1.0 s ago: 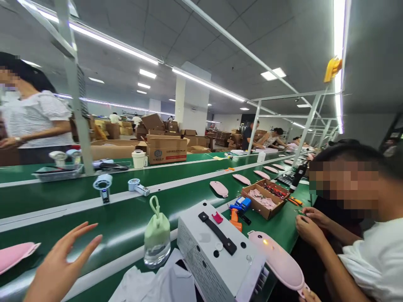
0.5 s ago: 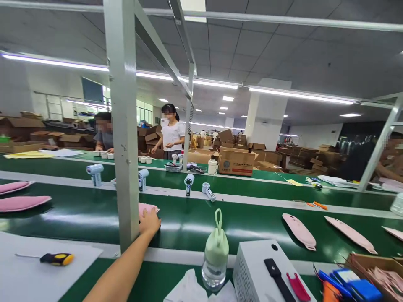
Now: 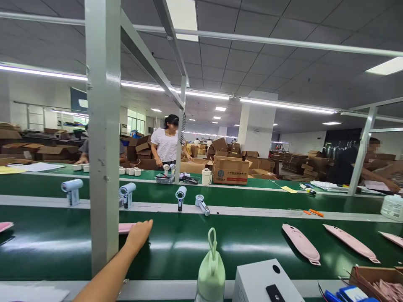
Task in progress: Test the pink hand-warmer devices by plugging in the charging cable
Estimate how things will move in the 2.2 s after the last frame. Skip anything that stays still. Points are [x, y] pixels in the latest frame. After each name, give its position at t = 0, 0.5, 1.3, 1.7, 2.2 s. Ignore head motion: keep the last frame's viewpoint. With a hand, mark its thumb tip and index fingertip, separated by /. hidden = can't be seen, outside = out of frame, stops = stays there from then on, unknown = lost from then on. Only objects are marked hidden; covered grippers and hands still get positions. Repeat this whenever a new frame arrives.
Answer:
pink hand warmer: [131, 227] [162, 214] [113, 280] [114, 278] [117, 270]
white charging cable: hidden hidden [156, 271] [160, 281] [166, 281]
left hand: [153, 228]/[150, 226] [143, 201]/[145, 197] [108, 251]/[126, 234] [120, 256]/[134, 235] [136, 249]/[143, 235]

